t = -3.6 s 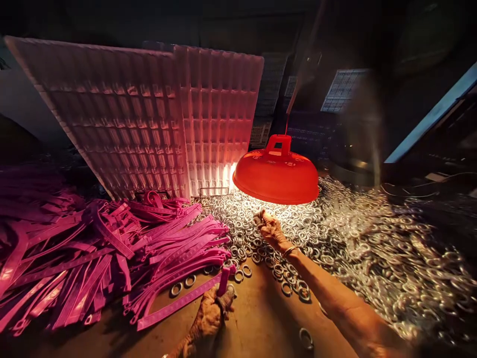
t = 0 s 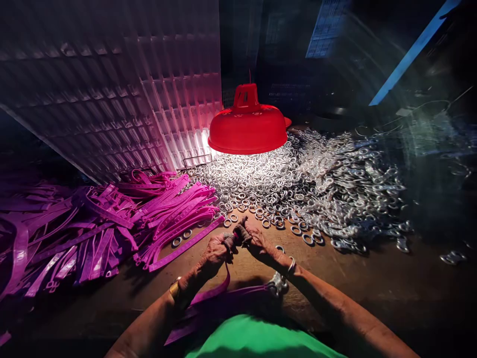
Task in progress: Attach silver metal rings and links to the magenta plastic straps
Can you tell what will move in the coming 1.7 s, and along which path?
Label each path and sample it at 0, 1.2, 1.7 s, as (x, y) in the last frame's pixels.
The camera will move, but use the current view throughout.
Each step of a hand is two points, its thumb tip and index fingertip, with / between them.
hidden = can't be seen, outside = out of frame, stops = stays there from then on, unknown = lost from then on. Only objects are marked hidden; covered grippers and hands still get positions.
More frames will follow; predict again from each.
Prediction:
magenta plastic strap: (221, 286) (164, 314) (167, 314)
left hand: (242, 239)/(235, 245) (257, 288)/(247, 303) (249, 278)/(247, 290)

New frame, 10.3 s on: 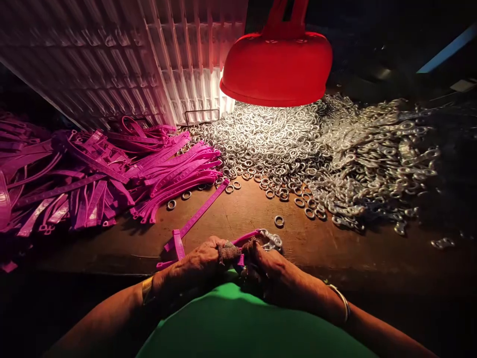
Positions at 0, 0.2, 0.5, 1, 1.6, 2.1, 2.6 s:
magenta plastic strap: (198, 214) (198, 214) (198, 214) (198, 214) (218, 191) (221, 191) (173, 184)
silver metal ring and link: (242, 266) (245, 258) (247, 253) hidden hidden hidden hidden
silver metal ring and link: hidden hidden hidden hidden hidden (312, 198) (260, 196)
left hand: (247, 252)/(227, 264) (251, 252)/(234, 270) (247, 253)/(237, 270) (248, 249)/(242, 262) (216, 200)/(219, 196) (220, 198)/(222, 195) (152, 181)/(150, 188)
right hand: (249, 282)/(238, 260) (245, 253)/(247, 268) (242, 270)/(246, 265) (242, 269)/(239, 256) (341, 219)/(333, 212) (313, 204)/(308, 198) (273, 201)/(262, 195)

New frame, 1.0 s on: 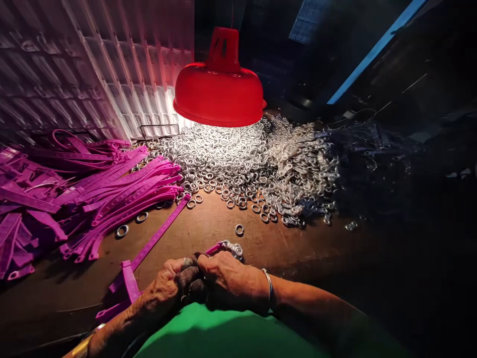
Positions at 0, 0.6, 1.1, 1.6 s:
magenta plastic strap: (157, 237) (177, 209) (180, 209) (125, 206)
silver metal ring and link: hidden hidden (264, 205) (222, 207)
left hand: (204, 268)/(201, 283) (177, 217)/(181, 213) (182, 215)/(184, 212) (95, 206)/(93, 215)
right hand: (203, 290)/(200, 276) (289, 220)/(283, 214) (265, 211)/(262, 205) (233, 211)/(224, 206)

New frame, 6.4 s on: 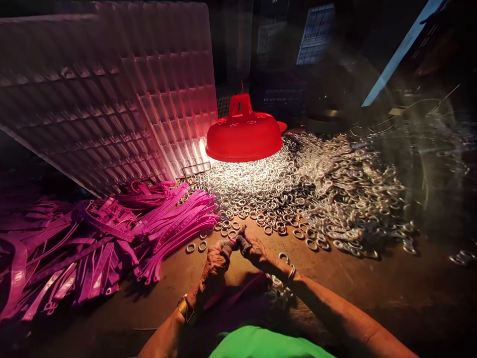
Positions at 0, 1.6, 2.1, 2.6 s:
magenta plastic strap: (232, 246) (184, 357) (160, 333) (169, 350)
silver metal ring and link: hidden (244, 316) (249, 338) (255, 336)
left hand: (241, 243)/(233, 256) (246, 319)/(226, 332) (247, 320)/(231, 342) (252, 340)/outside
right hand: (235, 239)/(229, 236) (252, 344)/(244, 330) (252, 348)/(249, 340) (252, 347)/(248, 335)

